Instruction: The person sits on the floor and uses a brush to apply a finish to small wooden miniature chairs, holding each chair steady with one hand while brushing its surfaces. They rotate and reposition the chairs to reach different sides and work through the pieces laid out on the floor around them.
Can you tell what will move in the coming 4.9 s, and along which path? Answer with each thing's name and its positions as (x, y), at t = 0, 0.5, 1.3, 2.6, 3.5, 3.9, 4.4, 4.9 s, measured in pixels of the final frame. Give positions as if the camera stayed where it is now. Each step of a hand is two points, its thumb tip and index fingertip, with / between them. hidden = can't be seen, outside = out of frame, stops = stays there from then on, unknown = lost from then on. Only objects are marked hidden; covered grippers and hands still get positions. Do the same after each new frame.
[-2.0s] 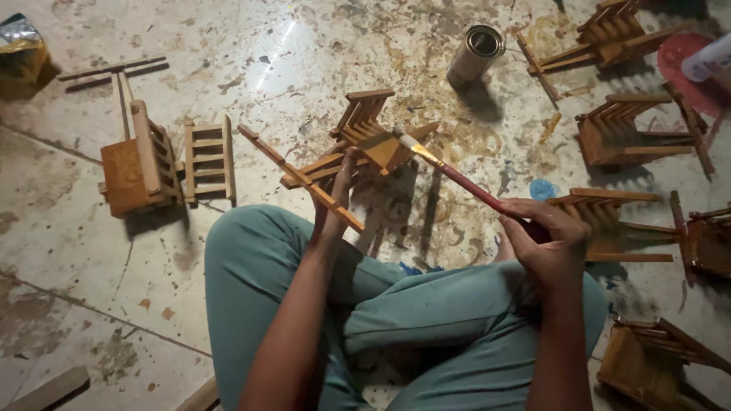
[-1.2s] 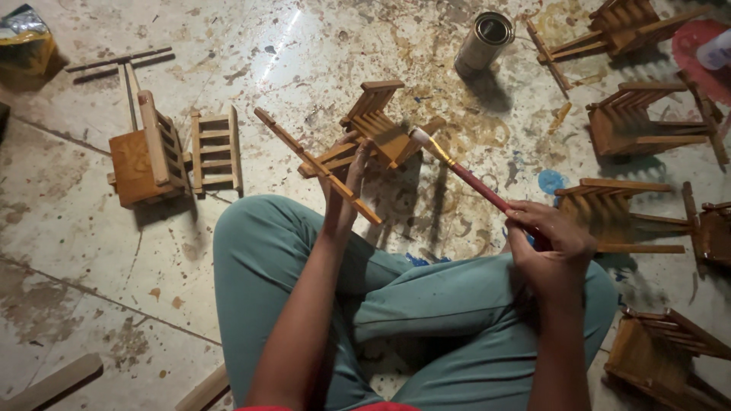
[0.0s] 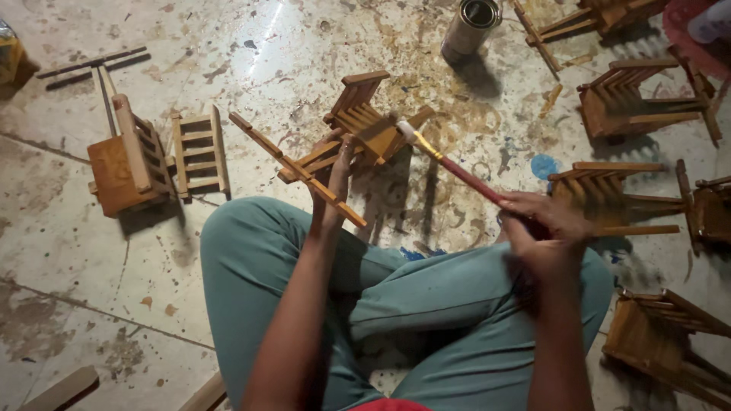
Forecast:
red-handled paintbrush: (471, 180) (465, 180) (461, 191) (483, 159) (467, 169) (482, 138) (454, 119) (465, 123)
left hand: (348, 135)/(345, 127) (342, 140)/(341, 132) (332, 145)/(331, 131) (335, 139)/(348, 126) (331, 149)/(329, 134) (335, 147)/(334, 133) (342, 146)/(342, 131) (342, 147)/(342, 132)
right hand: (507, 211)/(509, 199) (499, 209)/(501, 194) (507, 222)/(505, 209) (500, 160)/(497, 159) (512, 178)/(506, 171) (517, 155)/(514, 148) (492, 139)/(490, 131) (497, 150)/(497, 134)

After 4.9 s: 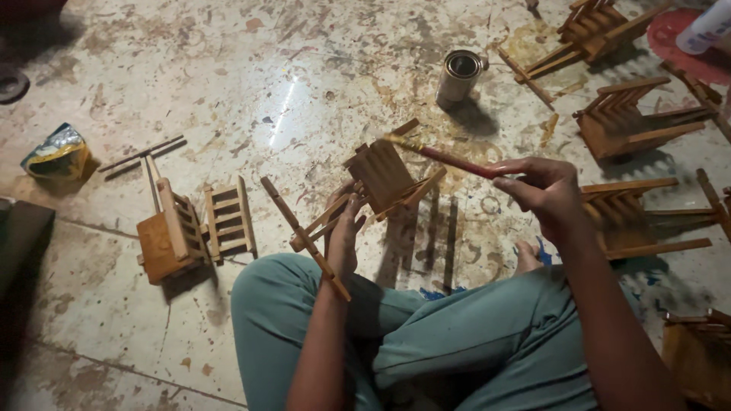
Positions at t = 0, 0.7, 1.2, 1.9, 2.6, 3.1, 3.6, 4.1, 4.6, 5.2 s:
red-handled paintbrush: (463, 164) (452, 174) (457, 175) (467, 167) (450, 186) (471, 160) (461, 169) (451, 175) (460, 164) (468, 159)
right hand: (496, 185)/(494, 170) (493, 194)/(490, 180) (496, 197)/(490, 185) (503, 193)/(498, 179) (494, 206)/(489, 192) (502, 180)/(499, 168) (498, 187)/(495, 177) (486, 195)/(485, 182) (488, 179)/(486, 169) (491, 170)/(492, 163)

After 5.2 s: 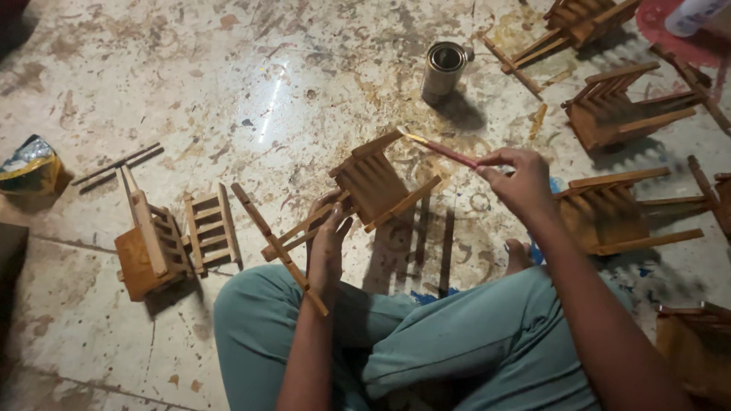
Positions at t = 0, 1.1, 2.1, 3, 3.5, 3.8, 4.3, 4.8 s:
red-handled paintbrush: (455, 156) (436, 166) (445, 165) (437, 173) (435, 173) (437, 166) (453, 179) (448, 170)
right hand: (479, 168)/(479, 160) (470, 184)/(469, 177) (476, 180)/(473, 170) (467, 185)/(464, 176) (477, 187)/(473, 176) (485, 185)/(483, 171) stops

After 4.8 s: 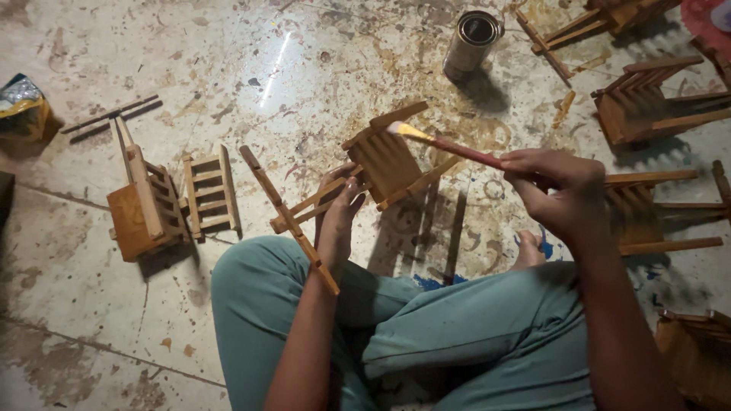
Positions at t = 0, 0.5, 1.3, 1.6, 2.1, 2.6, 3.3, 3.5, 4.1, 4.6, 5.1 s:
red-handled paintbrush: (471, 153) (479, 143) (480, 169) (479, 170) (479, 165) (464, 170) (484, 162) (465, 172) (452, 171) (452, 159) (459, 162)
right hand: (509, 174)/(507, 161) (518, 164)/(516, 152) (511, 181)/(508, 167) (507, 184)/(504, 170) (507, 177)/(502, 163) (500, 183)/(497, 169) (517, 173)/(511, 163) (496, 184)/(490, 170) (488, 187)/(482, 170) (490, 170)/(486, 155) (497, 178)/(488, 160)

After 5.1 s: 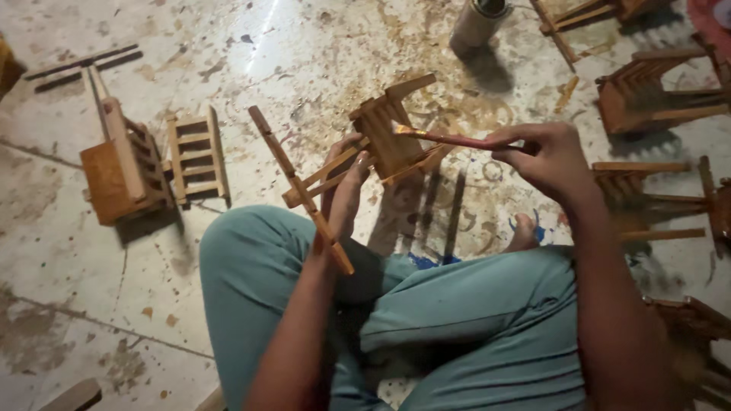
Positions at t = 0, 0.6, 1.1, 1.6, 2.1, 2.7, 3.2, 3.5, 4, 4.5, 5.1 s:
varnished wooden miniature chair with long T-shaped pole: (387, 139) (386, 140) (388, 152) (393, 159) (400, 162) (408, 171) (423, 171) (420, 180) stops
red-handled paintbrush: (463, 140) (463, 145) (463, 156) (463, 167) (480, 164) (488, 154) (542, 177) (533, 183) (534, 183) (538, 183) (527, 179)
left hand: (364, 156)/(360, 139) (363, 155)/(358, 139) (349, 159)/(360, 150) (350, 140)/(346, 124) (365, 124)/(367, 125) (380, 165)/(374, 145) (407, 201)/(401, 160) (404, 204)/(396, 172) (408, 203)/(392, 173) (408, 199)/(394, 170) (401, 198)/(389, 168)
right hand: (499, 158)/(493, 140) (510, 160)/(504, 143) (504, 168)/(498, 152) (517, 178)/(508, 162) (513, 192)/(500, 161) (552, 163)/(539, 138) (544, 168)/(531, 169) (532, 179)/(526, 179) (508, 193)/(507, 180) (516, 178)/(508, 182) (502, 175)/(495, 177)

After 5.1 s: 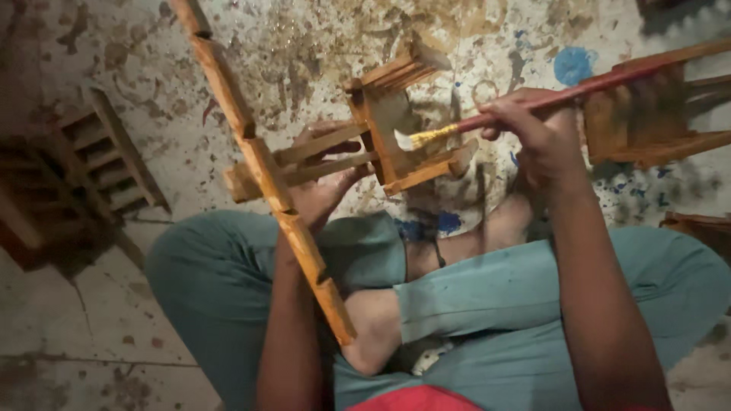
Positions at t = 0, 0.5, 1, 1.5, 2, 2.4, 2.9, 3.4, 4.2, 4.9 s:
varnished wooden miniature chair with long T-shaped pole: (386, 131) (381, 131) (378, 138) (367, 151) (364, 147) (354, 146) (375, 146) (373, 143) (363, 141) (365, 145)
red-handled paintbrush: (531, 105) (532, 107) (537, 109) (512, 126) (517, 86) (402, 106) (447, 142) (489, 178) (402, 154) (404, 154)
left hand: (369, 166)/(347, 126) (360, 161)/(342, 131) (347, 176)/(328, 140) (330, 193)/(316, 153) (320, 183)/(310, 150) (317, 180)/(303, 146) (331, 180)/(319, 155) (326, 182)/(313, 151) stops
right hand: (497, 106)/(488, 107) (496, 111)/(486, 112) (487, 112)/(479, 113) (512, 139)/(485, 113) (452, 70)/(436, 40) (374, 149)/(360, 63) (420, 152)/(410, 78) (437, 164)/(416, 152) (415, 163)/(389, 153) (419, 159)/(389, 146)

